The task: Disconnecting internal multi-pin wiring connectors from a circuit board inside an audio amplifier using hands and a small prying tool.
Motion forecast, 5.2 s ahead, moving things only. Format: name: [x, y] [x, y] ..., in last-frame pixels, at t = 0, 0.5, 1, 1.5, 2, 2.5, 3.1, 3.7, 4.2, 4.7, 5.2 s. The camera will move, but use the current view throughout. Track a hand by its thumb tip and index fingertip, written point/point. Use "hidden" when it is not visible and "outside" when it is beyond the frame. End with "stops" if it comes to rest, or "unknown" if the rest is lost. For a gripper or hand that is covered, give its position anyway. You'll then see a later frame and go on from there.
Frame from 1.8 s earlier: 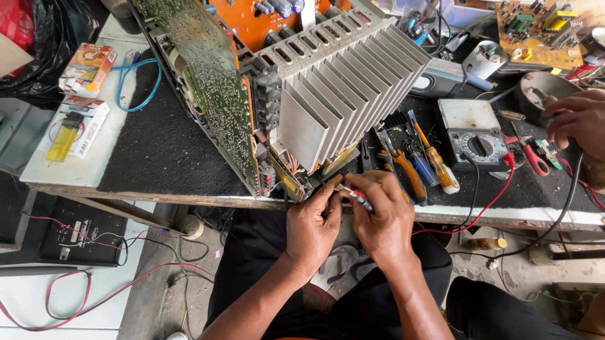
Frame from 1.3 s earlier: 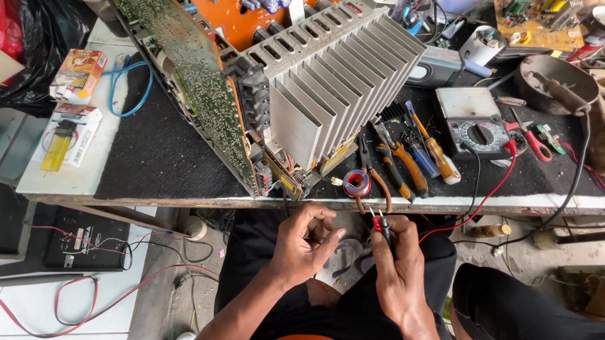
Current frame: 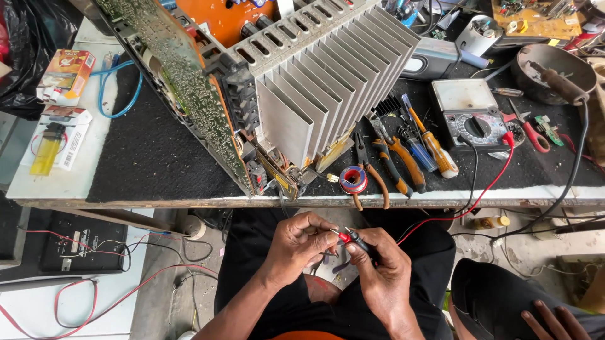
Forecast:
red multimeter probe: [346, 239] [334, 237] [332, 235] [331, 237] [334, 238] [353, 256] hidden hidden hidden hidden hidden
black multimeter probe: [361, 245] [366, 209] [360, 211] [362, 210] [364, 209] [365, 267] hidden hidden hidden hidden hidden
dark grey cable: hidden hidden hidden hidden hidden [283, 211] [301, 248] [308, 253] [267, 265] [266, 266] [302, 233]
left hand: [335, 238]/[335, 235] [320, 225]/[317, 226] [319, 226]/[316, 227] [318, 228]/[314, 229] [323, 229]/[319, 230] [350, 249]/[346, 249] [289, 255]/[295, 254] [272, 267]/[285, 267] [139, 264]/[149, 257] [162, 276]/[166, 272] [262, 242]/[266, 235]
right hand: [348, 245]/[349, 238] [364, 220]/[371, 191] [351, 204]/[358, 177] [354, 198]/[358, 177] [353, 204]/[356, 184] [349, 262]/[351, 249] [321, 296]/[321, 287] [320, 302]/[324, 293] [322, 305]/[321, 291] [335, 270]/[331, 262] [355, 183]/[359, 177]

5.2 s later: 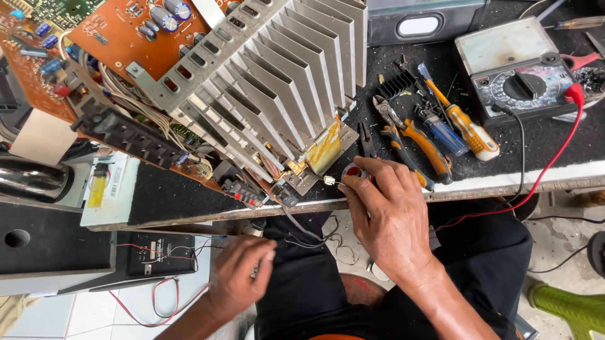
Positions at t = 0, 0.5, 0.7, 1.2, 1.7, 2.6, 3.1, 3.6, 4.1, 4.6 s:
red and blue solder spool: [354, 174] [359, 168] [360, 169] [367, 162] [373, 147] [379, 152] stops
small white connector: [329, 180] [329, 180] [334, 183] [335, 182] [323, 200] [315, 203] [296, 183] hidden hidden hidden
left hand: [269, 250]/[272, 243] [343, 214]/[324, 177] [341, 200]/[334, 172] [336, 191]/[339, 182] [333, 203]/[328, 185] [327, 230]/[315, 206] [287, 225]/[293, 209] [281, 231]/[285, 220] [278, 235]/[281, 224] [276, 233]/[277, 224]
right hand: [343, 184]/[347, 177] [357, 186]/[352, 179] [357, 185]/[354, 180] [365, 177]/[363, 168] [365, 155]/[362, 137] [324, 204]/[318, 198] [305, 192]/[303, 188] [283, 185]/[283, 178] [272, 176]/[272, 176] [271, 171]/[286, 191]

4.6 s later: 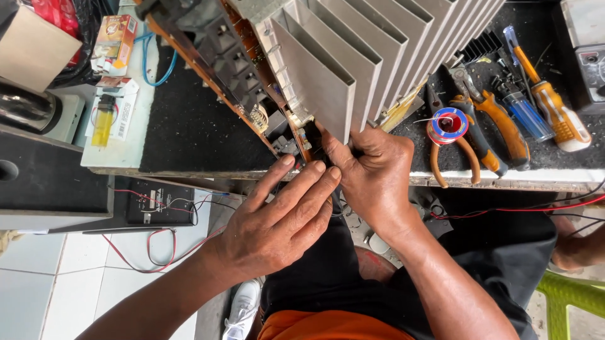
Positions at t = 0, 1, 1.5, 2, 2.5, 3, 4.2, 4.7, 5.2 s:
small white connector: hidden [346, 140] [347, 141] [348, 141] [351, 153] hidden hidden [350, 157] [369, 148]
left hand: [333, 205]/[332, 194] [334, 206]/[334, 201] [331, 207]/[330, 203] [331, 209]/[328, 202] [332, 207]/[331, 200] [331, 210]/[328, 205] [328, 211]/[329, 197] [328, 214]/[325, 203] [327, 213]/[322, 205]
right hand: [328, 131]/[341, 157] [355, 157]/[360, 143] [349, 150]/[355, 145] [351, 160]/[360, 149] [359, 163]/[349, 139] [347, 157]/[322, 139] [355, 170]/[338, 146] [344, 157]/[357, 144] [348, 157]/[365, 141]

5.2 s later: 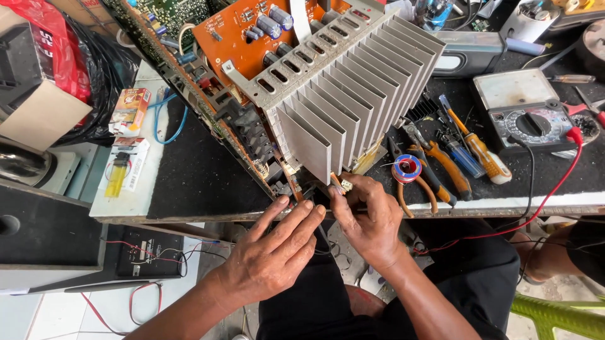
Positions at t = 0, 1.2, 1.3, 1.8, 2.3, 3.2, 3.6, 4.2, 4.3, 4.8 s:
small white connector: [346, 186] [352, 192] [348, 194] [320, 192] [304, 176] hidden hidden hidden hidden hidden
left hand: [317, 240]/[312, 235] [319, 239]/[318, 231] [319, 239]/[320, 229] [319, 240]/[317, 232] [318, 239]/[315, 233] [318, 242]/[313, 235] [317, 249]/[314, 231] [308, 254]/[314, 237] [307, 253]/[314, 238] [313, 251]/[312, 238]
right hand: [331, 195]/[343, 181] [336, 191]/[354, 191] [334, 197]/[352, 193] [327, 198]/[335, 188] [315, 191]/[323, 184] [310, 182]/[320, 185] [316, 175]/[323, 180] [317, 170]/[318, 170] [317, 170]/[318, 170] [311, 171]/[317, 173]

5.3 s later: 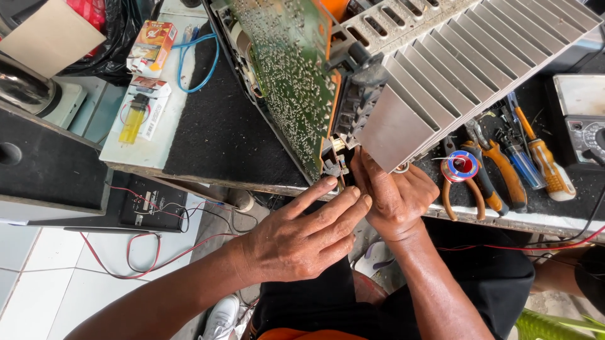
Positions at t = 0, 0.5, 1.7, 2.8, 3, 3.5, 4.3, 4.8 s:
left hand: [357, 245]/[353, 224] [358, 246]/[349, 231] [342, 249]/[350, 229] [340, 249]/[349, 233] [338, 249]/[344, 238] [343, 250]/[352, 232] [338, 250]/[350, 232] [338, 252]/[347, 235]
right hand: [358, 151]/[365, 155] [361, 166]/[368, 166] [367, 186]/[358, 151] [372, 178]/[359, 148] [367, 178]/[354, 147] [364, 191]/[362, 153] [359, 167]/[358, 146] [358, 151]/[358, 185]

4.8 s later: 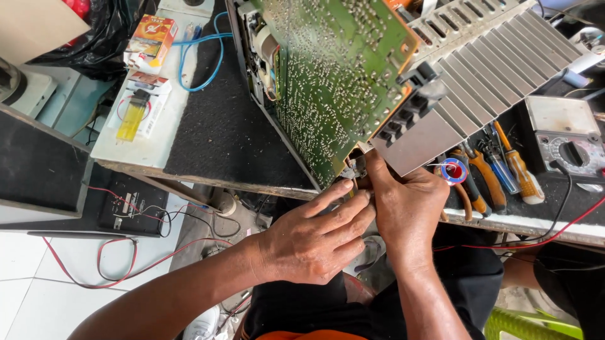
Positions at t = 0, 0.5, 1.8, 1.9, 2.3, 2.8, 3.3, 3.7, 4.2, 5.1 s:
yellow and white screwdriver: [519, 172] [519, 172] [519, 172] [519, 172] [519, 172] [523, 154] [526, 147] [537, 192] [411, 207] [405, 193]
left hand: [359, 247]/[362, 232] [359, 245]/[365, 227] [357, 241]/[366, 226] [358, 241]/[368, 224] [370, 238]/[362, 228] [380, 227]/[392, 214] [382, 223]/[401, 205] [393, 210]/[407, 198] [393, 201]/[362, 183] [401, 195]/[341, 153]
right hand: [371, 154]/[371, 185] [374, 160]/[376, 190] [369, 167]/[359, 153] [370, 168]/[361, 149] [379, 179]/[365, 168] [535, 176]/[538, 157] [527, 144]/[527, 138] [535, 196]/[541, 177] [409, 219]/[410, 183] [403, 194]/[402, 178]

